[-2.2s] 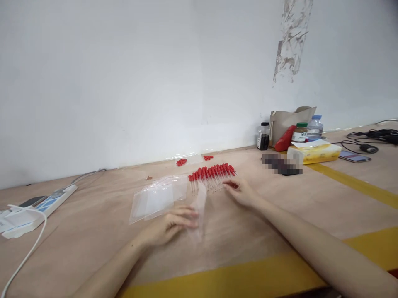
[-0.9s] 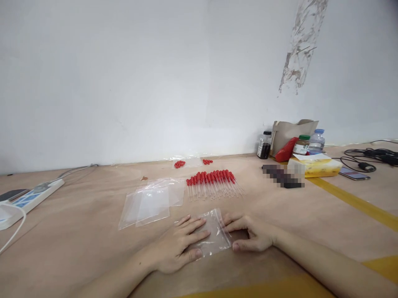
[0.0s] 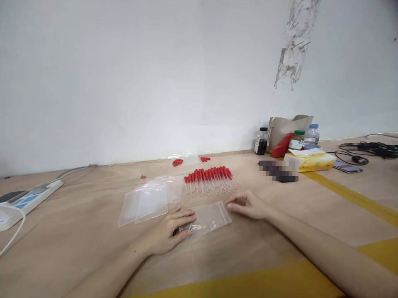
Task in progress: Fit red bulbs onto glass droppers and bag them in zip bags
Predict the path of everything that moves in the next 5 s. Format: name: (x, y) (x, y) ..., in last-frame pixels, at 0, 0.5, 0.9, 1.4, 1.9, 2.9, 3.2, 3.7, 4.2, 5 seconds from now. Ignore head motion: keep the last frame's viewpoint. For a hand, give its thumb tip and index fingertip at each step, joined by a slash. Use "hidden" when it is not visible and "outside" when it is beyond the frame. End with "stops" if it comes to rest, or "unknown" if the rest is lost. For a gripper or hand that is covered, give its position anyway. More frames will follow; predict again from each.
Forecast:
glass dropper with red bulb: (234, 180) (231, 178) (234, 175) (238, 171) (238, 194) (209, 218) stops
glass dropper with red bulb: hidden hidden hidden hidden hidden (233, 180) (232, 177) (231, 174) (234, 196) (215, 212)
right hand: (230, 205)/(226, 202) (226, 174)/(230, 175) unknown

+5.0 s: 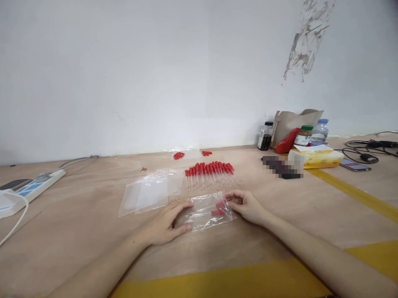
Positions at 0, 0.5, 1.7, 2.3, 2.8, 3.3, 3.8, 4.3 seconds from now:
glass dropper with red bulb: (234, 175) (231, 173) (235, 188) (227, 195) (212, 204) (210, 207) stops
glass dropper with red bulb: hidden hidden hidden hidden (233, 174) (232, 174) (219, 169) (241, 184)
left hand: (189, 227)/(194, 206) (189, 227)/(191, 217) (189, 226)/(195, 209) (189, 226)/(195, 206) (189, 227)/(195, 205) (189, 226)/(199, 213) stops
right hand: (225, 204)/(224, 200) (227, 172)/(227, 171) (235, 186)/(242, 181) (230, 193)/(234, 190) (220, 201)/(221, 201) (228, 176)/(229, 175) (216, 169)/(220, 163) (241, 180)/(245, 169)

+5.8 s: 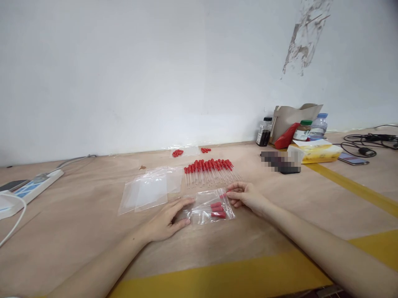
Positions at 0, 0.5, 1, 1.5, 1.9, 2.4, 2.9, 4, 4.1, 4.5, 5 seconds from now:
clear zip bag: (209, 207) (208, 206) (208, 207) (207, 205) (208, 207) (208, 207) (208, 207) (207, 210) (207, 211) (213, 204) (228, 187)
glass dropper with red bulb: (219, 197) (209, 200) (208, 201) (208, 201) (208, 201) (208, 201) (208, 201) hidden hidden hidden hidden
glass dropper with red bulb: hidden hidden (218, 165) (229, 166) (242, 167) (237, 183) (216, 196) (207, 202) (207, 202) hidden hidden
left hand: (189, 220)/(196, 201) (189, 220)/(196, 204) (190, 221)/(198, 206) (189, 222)/(197, 206) (189, 220)/(197, 206) (189, 220)/(197, 206) (189, 220)/(196, 201) (188, 222)/(198, 208) (189, 223)/(199, 210) (187, 215)/(194, 204) (162, 191)/(154, 185)
right hand: (226, 194)/(230, 190) (222, 191)/(224, 192) (215, 164)/(215, 162) unknown

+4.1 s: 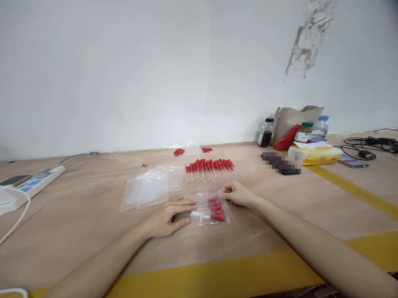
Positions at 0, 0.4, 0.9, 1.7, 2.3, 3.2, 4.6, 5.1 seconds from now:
clear zip bag: (208, 209) (213, 202) (230, 185) (246, 169) stops
clear zip bag: (151, 189) (151, 189) (151, 188) (161, 181) (190, 214) (197, 211) hidden (205, 208)
glass dropper with red bulb: hidden hidden hidden hidden hidden (231, 165) (233, 185) (220, 198)
left hand: (190, 220)/(200, 208) (188, 212)/(195, 202) (163, 189)/(155, 182) (168, 190)/(174, 187) (178, 213)/(185, 194) (191, 222)/(199, 208) unknown
right hand: (219, 196)/(224, 197) (221, 186)/(222, 189) unknown

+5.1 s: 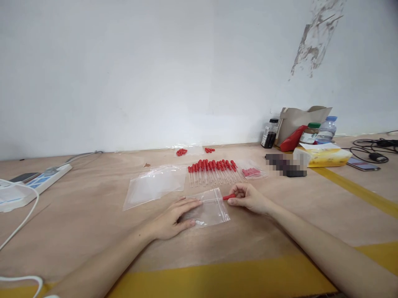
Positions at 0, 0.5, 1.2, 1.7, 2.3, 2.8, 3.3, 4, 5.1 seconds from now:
glass dropper with red bulb: (222, 199) (212, 204) (207, 208) stops
glass dropper with red bulb: hidden hidden hidden (218, 168) (227, 163) (241, 184) (225, 193) (209, 199) (209, 199)
left hand: (195, 222)/(204, 202) (197, 222)/(206, 201) (192, 220)/(201, 207) (188, 215)/(196, 207) unknown
right hand: (228, 201)/(231, 197) (220, 209)/(216, 205) (228, 203)/(222, 203) (217, 165)/(217, 163) (227, 161)/(226, 163) (243, 179)/(249, 172) (232, 191)/(233, 189) (231, 182)/(229, 182) (245, 175)/(250, 166)

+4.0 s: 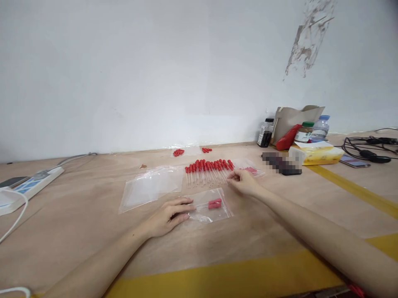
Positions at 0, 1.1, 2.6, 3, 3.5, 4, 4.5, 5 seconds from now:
glass dropper with red bulb: hidden (243, 178) (216, 196) (204, 196) stops
glass dropper with red bulb: hidden hidden hidden hidden (215, 170) (219, 168) (230, 168) (237, 184)
right hand: (229, 182)/(227, 182) (243, 175)/(247, 166) (224, 198)/(223, 193) (227, 189)/(225, 190) (214, 171)/(212, 170) (215, 170)/(216, 168) (227, 168)/(232, 155) (234, 180)/(242, 173)

